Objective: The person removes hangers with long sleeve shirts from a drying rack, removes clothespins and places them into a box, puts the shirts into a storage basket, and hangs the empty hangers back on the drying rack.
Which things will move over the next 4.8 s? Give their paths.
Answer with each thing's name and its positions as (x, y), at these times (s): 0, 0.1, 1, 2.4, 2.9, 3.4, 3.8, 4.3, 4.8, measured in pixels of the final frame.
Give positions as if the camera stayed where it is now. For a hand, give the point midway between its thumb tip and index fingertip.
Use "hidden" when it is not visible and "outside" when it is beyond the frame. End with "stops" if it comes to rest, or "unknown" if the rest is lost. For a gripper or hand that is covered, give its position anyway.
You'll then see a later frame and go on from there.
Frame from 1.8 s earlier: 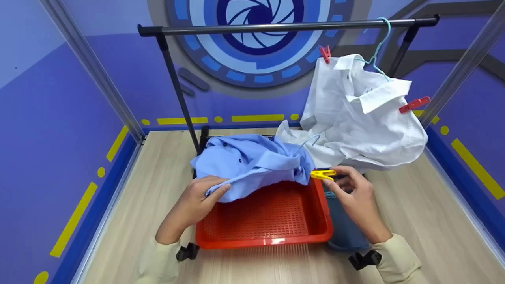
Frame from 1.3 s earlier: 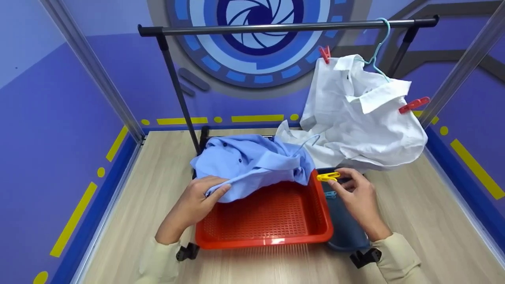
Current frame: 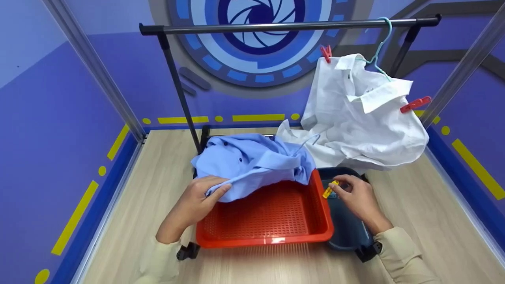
yellow clothespin: (330, 189) (331, 189) (336, 193) (336, 204) (338, 208) (336, 210) (336, 211) (337, 215) (337, 216)
right hand: (334, 186) (335, 185) (340, 194) (338, 207) (339, 209) (340, 209) (342, 210) stops

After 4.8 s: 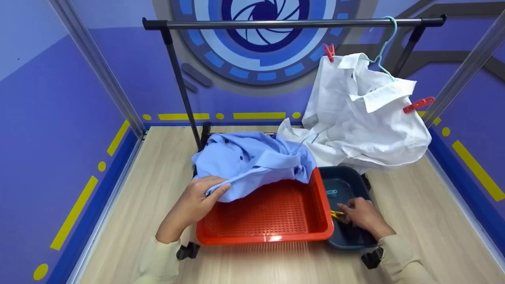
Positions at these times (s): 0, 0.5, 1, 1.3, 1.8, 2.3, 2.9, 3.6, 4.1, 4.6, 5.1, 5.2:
light blue wire hanger: (278, 159) (278, 159) (277, 159) (276, 158) (276, 156) (275, 156) (275, 158) (277, 166) (279, 173) (279, 180) (278, 184) (279, 185)
left hand: (234, 190) (234, 189) (234, 189) (233, 188) (232, 185) (233, 182) (239, 182) (245, 189) (247, 194) (247, 198) (254, 192) (256, 190)
right hand: (343, 212) (341, 203) (327, 200) (323, 202) (321, 203) (320, 204) (322, 203) (325, 166) (316, 165) (311, 180) (303, 185) (301, 186)

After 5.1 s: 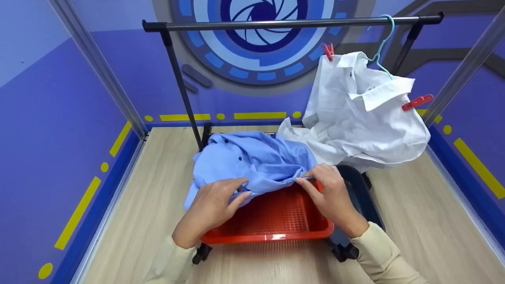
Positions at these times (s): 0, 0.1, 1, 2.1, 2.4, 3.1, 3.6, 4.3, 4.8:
light blue wire hanger: (278, 183) (278, 184) (277, 187) (283, 182) (284, 179) (286, 175) (289, 172) (291, 169) (292, 167)
left hand: (253, 191) (256, 189) (257, 201) (249, 202) (246, 201) (241, 201) (240, 202) (235, 201) (234, 199)
right hand: (302, 183) (300, 184) (295, 188) (309, 179) (314, 177) (321, 170) (325, 163) (329, 160) (332, 159)

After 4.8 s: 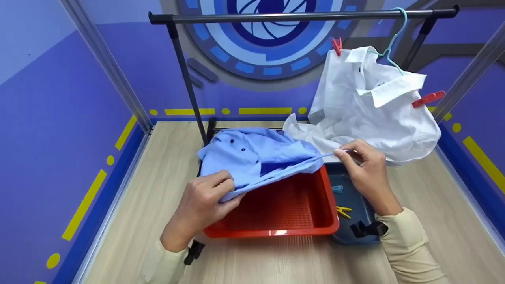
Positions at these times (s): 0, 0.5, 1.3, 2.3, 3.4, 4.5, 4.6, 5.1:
blue long sleeve shirt: (256, 159) (255, 158) (256, 156) (257, 157) (258, 159) (258, 165) (258, 166) (257, 172)
light blue wire hanger: (298, 163) (299, 163) (301, 163) (302, 165) (303, 169) (302, 178) (304, 176) (309, 148)
left hand: (240, 195) (235, 195) (232, 187) (249, 184) (251, 192) (263, 196) (263, 197) (261, 203)
right hand: (339, 156) (341, 155) (344, 156) (347, 159) (353, 162) (357, 171) (357, 171) (363, 168)

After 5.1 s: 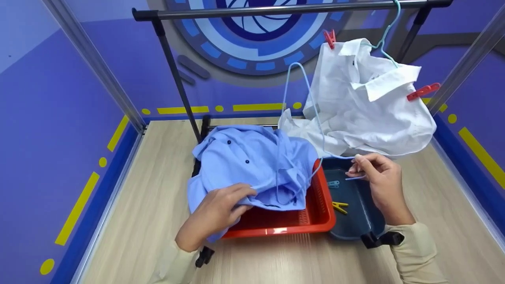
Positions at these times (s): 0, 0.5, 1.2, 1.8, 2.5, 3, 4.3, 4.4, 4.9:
light blue wire hanger: (304, 144) (305, 144) (310, 146) (316, 168) (297, 189) (300, 184) (242, 115) (235, 111) (227, 102)
left hand: (256, 203) (257, 207) (243, 184) (226, 169) (252, 190) (253, 199) (219, 169) (217, 166) (209, 154)
right hand: (359, 164) (364, 160) (383, 147) (365, 154) (329, 201) (328, 199) (336, 170) (335, 172) (330, 182)

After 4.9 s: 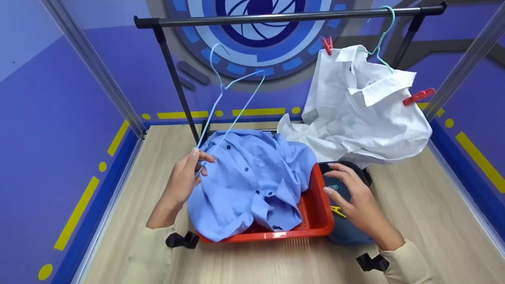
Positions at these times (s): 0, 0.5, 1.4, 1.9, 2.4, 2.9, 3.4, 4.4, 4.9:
light blue wire hanger: (226, 107) (217, 91) (213, 76) (211, 82) (210, 81) stops
left hand: (208, 158) (200, 140) (198, 125) (199, 127) (201, 137) (215, 157) (246, 195) (264, 214) (259, 195)
right hand: (328, 186) (322, 196) (317, 205) (317, 205) (317, 205) (317, 201) (315, 199) (309, 201) (310, 203)

